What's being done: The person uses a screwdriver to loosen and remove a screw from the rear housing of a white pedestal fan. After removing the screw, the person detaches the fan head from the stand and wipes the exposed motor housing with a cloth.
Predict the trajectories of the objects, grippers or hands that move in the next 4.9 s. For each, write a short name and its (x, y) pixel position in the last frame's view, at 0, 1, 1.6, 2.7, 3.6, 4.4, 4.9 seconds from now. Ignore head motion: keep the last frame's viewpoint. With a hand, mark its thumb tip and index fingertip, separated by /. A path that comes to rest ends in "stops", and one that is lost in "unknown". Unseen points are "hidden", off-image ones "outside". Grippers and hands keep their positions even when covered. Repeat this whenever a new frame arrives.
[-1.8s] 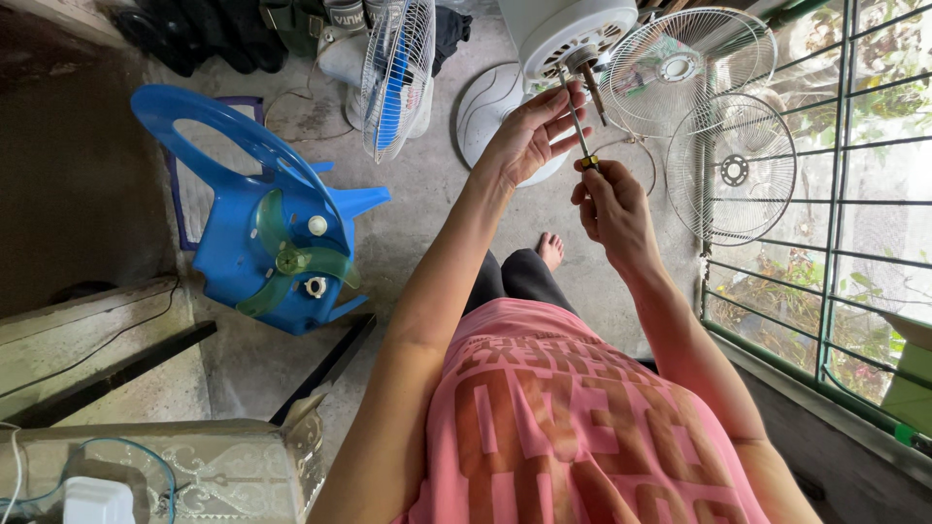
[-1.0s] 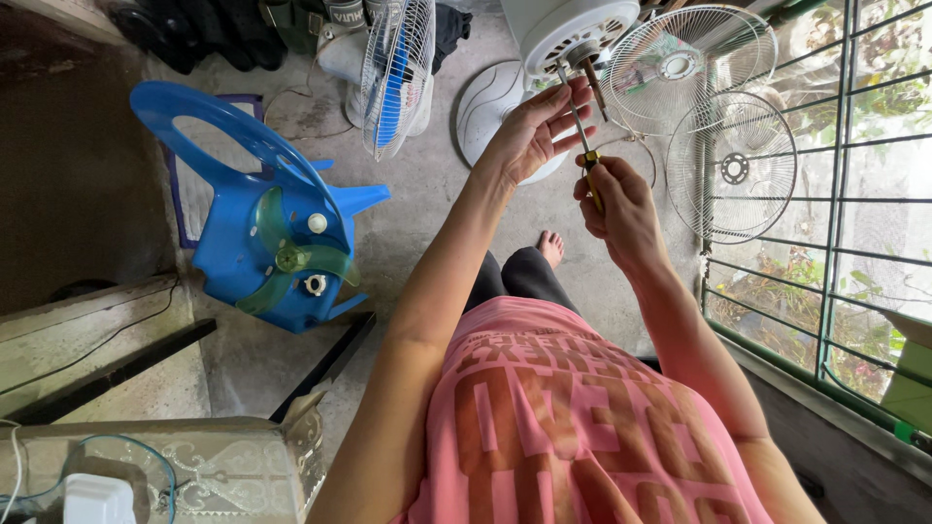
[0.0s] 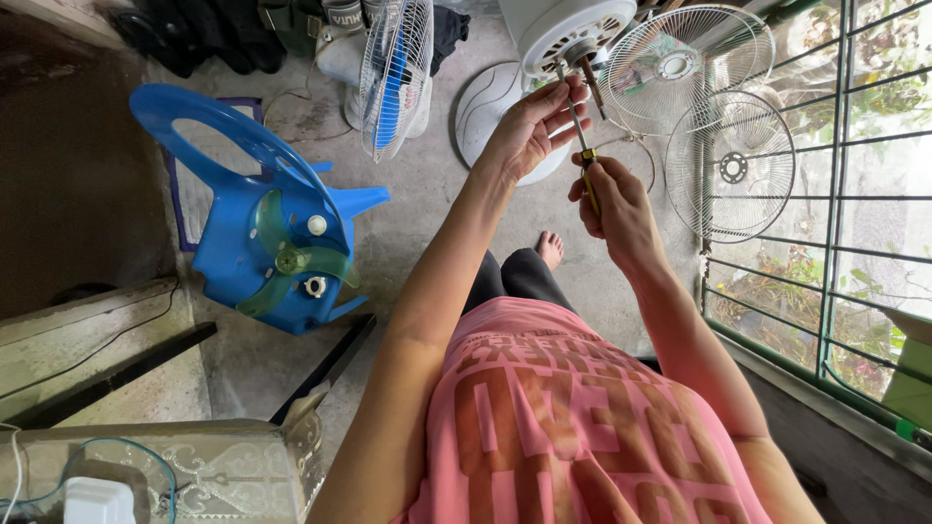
right hand: (597, 163)/(575, 161) (582, 178)/(594, 160) (608, 161)/(573, 160) (590, 174)/(588, 161) (579, 178)/(601, 150) (589, 175)/(605, 148) (608, 163)/(582, 156)

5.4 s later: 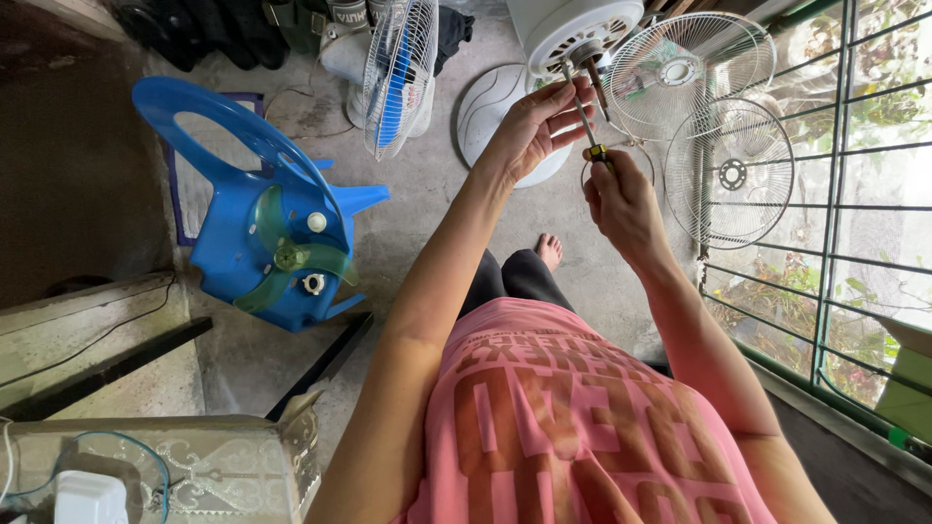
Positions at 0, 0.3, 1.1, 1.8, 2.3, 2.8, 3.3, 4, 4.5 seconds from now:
left hand: (568, 91)/(584, 85) (572, 93)/(584, 86) (574, 100)/(587, 93) (573, 100)/(586, 95) (569, 99)/(587, 96) (573, 100)/(586, 97) (574, 108)/(589, 101) stops
right hand: (598, 166)/(586, 161) (601, 159)/(590, 148) (600, 166)/(604, 149) (606, 160)/(588, 160) (591, 169)/(599, 157) (580, 183)/(606, 149) (601, 161)/(587, 156) (584, 176)/(601, 163) (610, 159)/(575, 164)

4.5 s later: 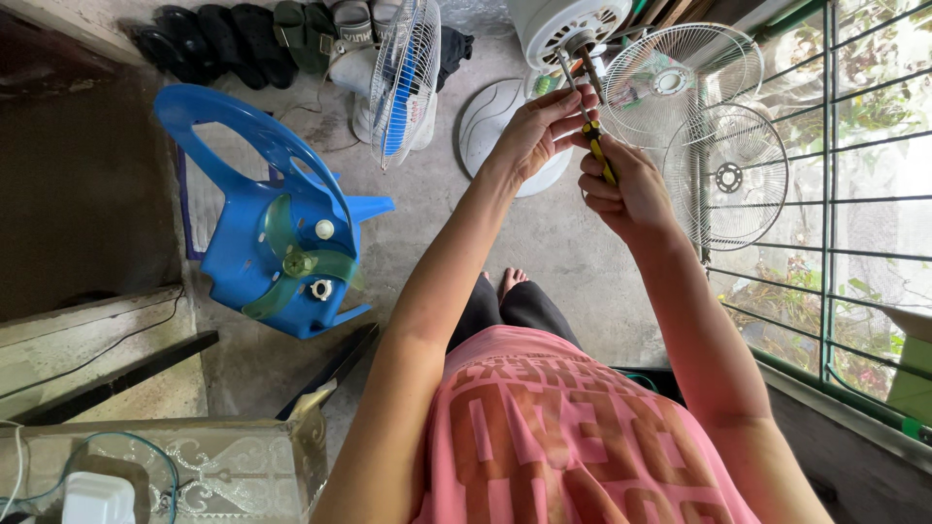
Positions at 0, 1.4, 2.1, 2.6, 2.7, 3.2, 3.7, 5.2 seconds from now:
right hand: (609, 136)/(577, 143) (582, 162)/(601, 150) (610, 136)/(574, 141) (581, 154)/(594, 146) (583, 147)/(586, 149) (615, 134)/(578, 140) (582, 156)/(602, 135) (591, 143)/(588, 145)

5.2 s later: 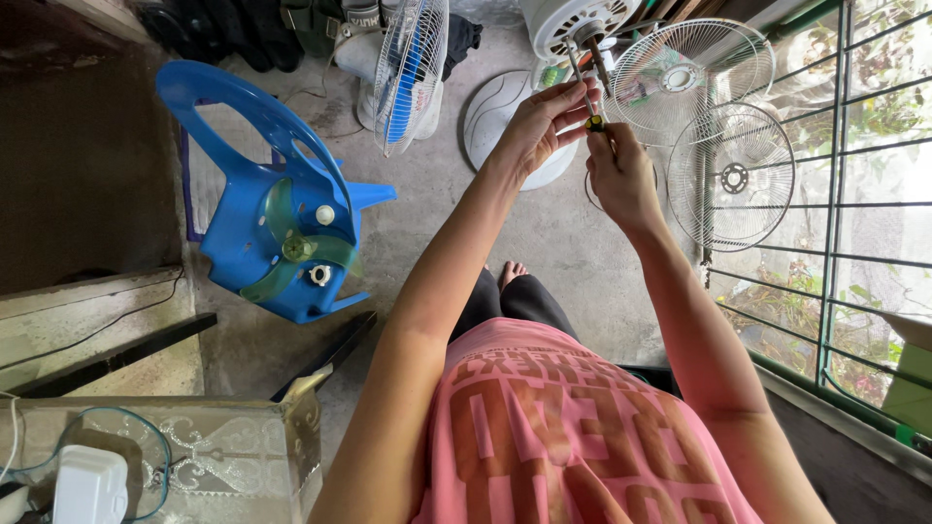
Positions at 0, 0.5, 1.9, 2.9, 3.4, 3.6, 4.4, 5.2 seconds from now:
left hand: (579, 88)/(591, 85) (586, 88)/(601, 82) (581, 87)/(594, 82) (582, 87)/(599, 85) (581, 88)/(591, 88) (577, 88)/(594, 86) (550, 65)/(536, 62) (587, 104)/(605, 102)
right hand: (593, 134)/(591, 137) (622, 121)/(583, 127) (613, 122)/(577, 132) (610, 128)/(576, 133) (591, 134)/(593, 139) (607, 132)/(578, 140) (582, 143)/(597, 143) (619, 120)/(588, 129)

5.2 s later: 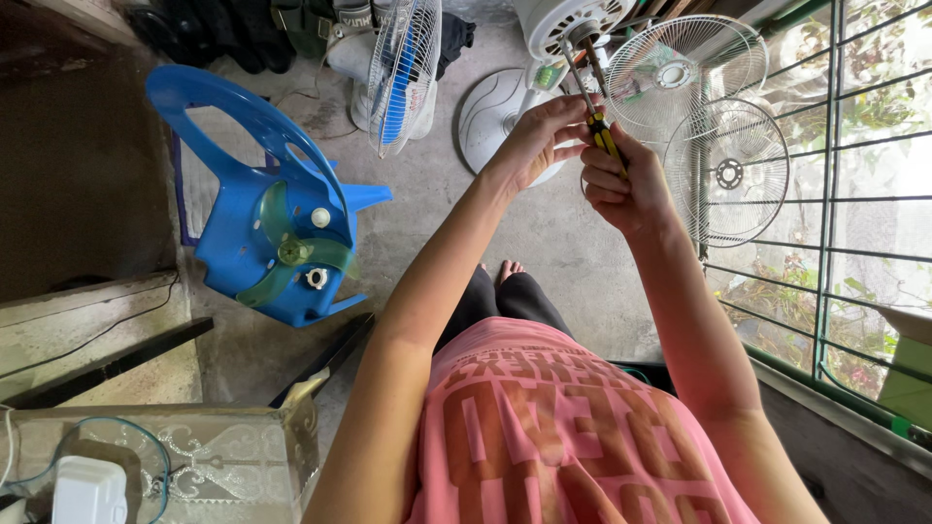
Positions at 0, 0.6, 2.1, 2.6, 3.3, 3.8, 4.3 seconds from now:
left hand: (583, 105)/(600, 103) (574, 98)/(583, 97) (573, 89)/(584, 107) (540, 26)/(529, 34) (551, 22)/(536, 32) stops
right hand: (616, 121)/(585, 131) (586, 141)/(604, 139) (587, 142)/(597, 147) (601, 130)/(577, 151) (606, 126)/(584, 146) (605, 126)/(584, 146) (602, 129)/(566, 148)

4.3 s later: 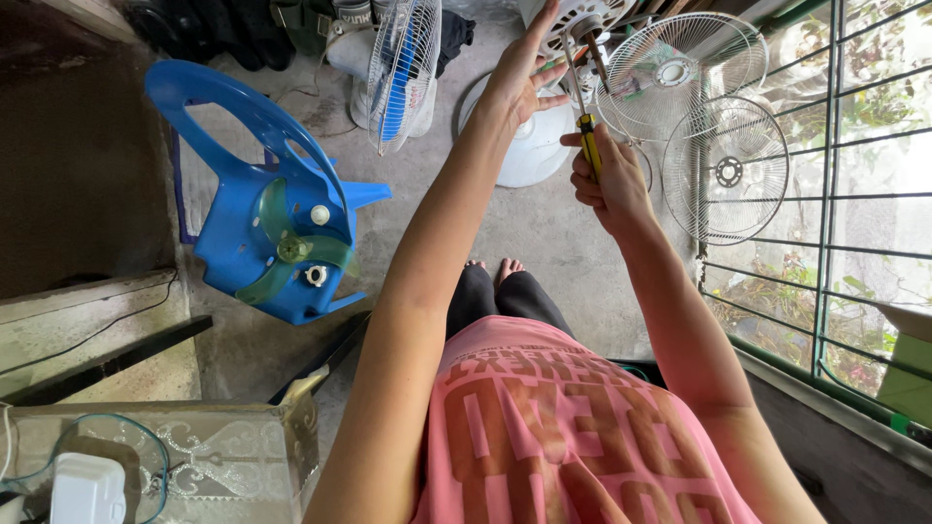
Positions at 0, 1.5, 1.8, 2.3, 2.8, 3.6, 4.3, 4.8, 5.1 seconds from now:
yellow and black screwdriver: (584, 116) (591, 107) (592, 114) (671, 184) (925, 514) outside outside hidden hidden
crumpled patterned cloth: hidden hidden hidden hidden hidden outside outside (789, 438) (728, 278)
left hand: (553, 17)/(535, 28) (557, 3)/(533, 13) (556, 6)/(532, 16) (552, 55)/(523, 44) (854, 404)/(851, 397) outside outside (845, 431)/(882, 418) (651, 159)/(650, 124)
right hand: (603, 123)/(568, 143) (602, 115)/(589, 141) (602, 122)/(585, 148) (649, 193)/(629, 209) (829, 467)/(820, 461) outside outside (828, 462)/(814, 428) (758, 284)/(778, 257)

